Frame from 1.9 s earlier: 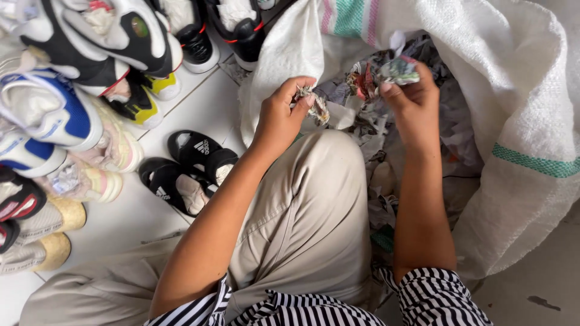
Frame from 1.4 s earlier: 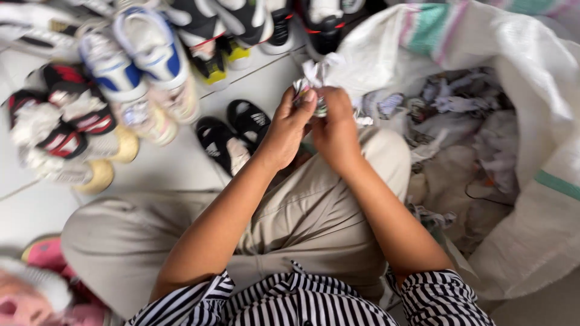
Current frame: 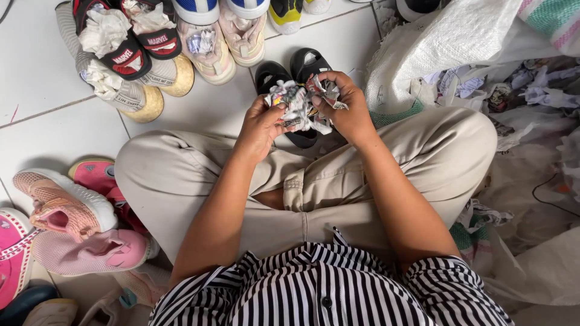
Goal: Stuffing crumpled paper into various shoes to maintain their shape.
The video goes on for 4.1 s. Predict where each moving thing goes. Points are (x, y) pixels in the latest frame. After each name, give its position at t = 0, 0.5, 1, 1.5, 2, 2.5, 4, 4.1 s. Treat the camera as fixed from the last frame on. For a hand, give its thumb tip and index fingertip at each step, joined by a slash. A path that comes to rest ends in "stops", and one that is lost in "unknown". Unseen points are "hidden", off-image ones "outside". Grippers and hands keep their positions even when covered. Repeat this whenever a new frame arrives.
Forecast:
crumpled newspaper wad: (299, 103) (293, 114) (296, 123) (299, 123) (307, 121) (300, 122) (294, 113) (295, 117)
black Adidas sandal: (274, 80) (274, 80) (274, 80) (291, 95) (289, 101) (294, 99) (291, 89) (292, 87)
left hand: (288, 104)/(281, 99) (295, 122)/(285, 110) (306, 140)/(291, 113) (306, 130)/(293, 117) (286, 124)/(278, 115) (289, 131)/(283, 133) (281, 123)/(272, 106) (282, 123)/(274, 102)
right hand: (315, 97)/(318, 78) (316, 129)/(309, 113) (314, 128)/(309, 106) (304, 149)/(311, 122) (302, 129)/(310, 126) (305, 137)/(309, 125) (297, 126)/(306, 104) (297, 118)/(307, 95)

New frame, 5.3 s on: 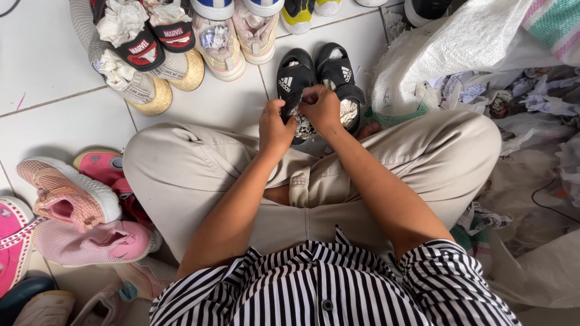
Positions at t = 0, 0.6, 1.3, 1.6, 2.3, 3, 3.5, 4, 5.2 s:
crumpled newspaper wad: (303, 127) (298, 120) (294, 116) (294, 115) (292, 119) (289, 125) stops
black Adidas sandal: (295, 83) (295, 84) (293, 85) (291, 85) (294, 82) (288, 90) (294, 92) (294, 91) (291, 97)
left hand: (292, 117)/(280, 103) (293, 121)/(280, 99) (295, 122)/(280, 102) (290, 120)/(279, 100) (299, 111)/(290, 107) (299, 109)/(285, 104) (295, 114)/(284, 100) (297, 117)/(288, 101) (288, 103)/(286, 104)
right hand: (299, 101)/(306, 90) (299, 103)/(301, 99) (307, 121)/(303, 113) (307, 134)/(301, 121) (318, 125)/(314, 127) (304, 111)/(319, 104) (306, 106)/(308, 97) (306, 107)/(289, 91) (322, 102)/(310, 79)

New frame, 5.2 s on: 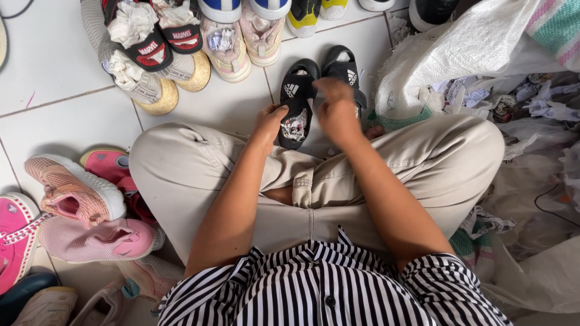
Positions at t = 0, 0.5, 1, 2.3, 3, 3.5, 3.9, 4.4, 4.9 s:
black Adidas sandal: (295, 100) (300, 94) (294, 97) outside outside hidden hidden hidden hidden
black Adidas sandal: (343, 72) (331, 97) (321, 102) outside outside hidden hidden hidden hidden
left hand: (292, 105)/(290, 107) (290, 103)/(290, 103) (297, 109)/(280, 104) outside outside (191, 154)/(193, 138) (55, 283)/(34, 286) (52, 299)/(20, 315) outside
right hand: (326, 105)/(314, 82) (336, 98)/(351, 88) (318, 112)/(345, 96) outside outside unknown

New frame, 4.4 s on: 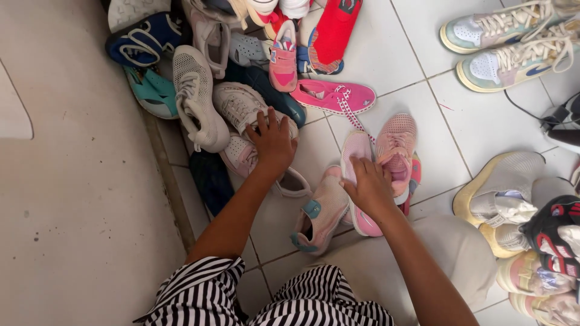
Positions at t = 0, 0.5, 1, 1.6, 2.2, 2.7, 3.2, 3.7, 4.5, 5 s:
checkered slip-on shoe: hidden outside (298, 74) (330, 137) stops
white mesh sneaker: hidden hidden outside outside outside outside outside outside (393, 11) (374, 31)
left hand: (294, 138)/(283, 116) outside (309, 114)/(307, 112) (285, 44)/(272, 15) (283, 78)/(272, 65) (286, 75)/(270, 69) (289, 69)/(276, 46) (287, 69)/(277, 59) (287, 63)/(281, 57) (286, 77)/(279, 58)
right hand: (343, 183)/(352, 158) (331, 141)/(332, 126) (303, 85)/(320, 59) (336, 146)/(343, 130) (413, 153)/(408, 145) (426, 145)/(421, 138) outside outside outside outside

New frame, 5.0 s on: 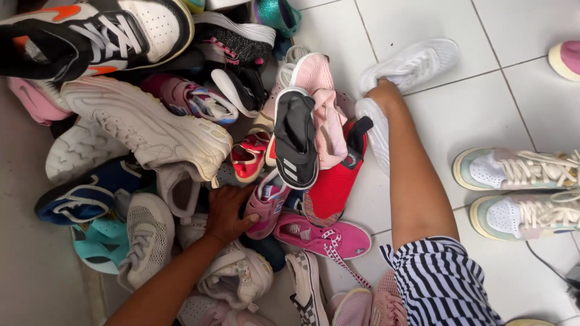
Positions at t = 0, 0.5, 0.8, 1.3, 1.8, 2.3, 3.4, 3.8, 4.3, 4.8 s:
white mesh sneaker: (374, 131) (409, 127) (403, 190) outside outside outside outside outside outside outside
white mesh sneaker: (411, 67) (347, 63) (333, 124) (351, 325) outside outside outside outside outside outside
left hand: (259, 218)/(256, 187) (260, 213)/(256, 186) (261, 209)/(254, 186) (258, 204)/(242, 182) outside outside outside outside outside outside
right hand: (361, 95)/(374, 82) (354, 111)/(352, 105) (357, 222)/(347, 205) outside outside outside outside outside outside outside

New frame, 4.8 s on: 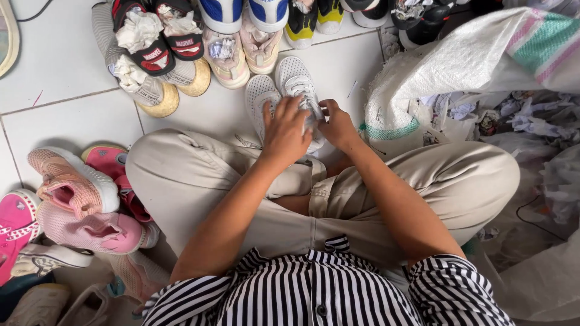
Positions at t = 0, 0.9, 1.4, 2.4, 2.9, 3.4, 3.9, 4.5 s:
white mesh sneaker: (299, 91) (301, 107) (309, 105) (307, 95) stops
crumpled white paper: hidden hidden hidden (519, 116) (483, 93) (444, 108) (456, 96) (403, 116)
left hand: (301, 132)/(303, 109) (288, 94)/(289, 96) (336, 99)/(336, 80) (450, 89)/(469, 54) (448, 105)/(493, 72) (424, 102)/(441, 95) (436, 97)/(448, 80) (375, 142)/(375, 107)
right hand: (320, 120)/(322, 103) (322, 123)/(319, 104) (450, 97)/(448, 80) (521, 122)/(535, 111) (461, 112)/(464, 94) (542, 92)/(559, 81) (543, 101)/(563, 85) (418, 116)/(430, 102)

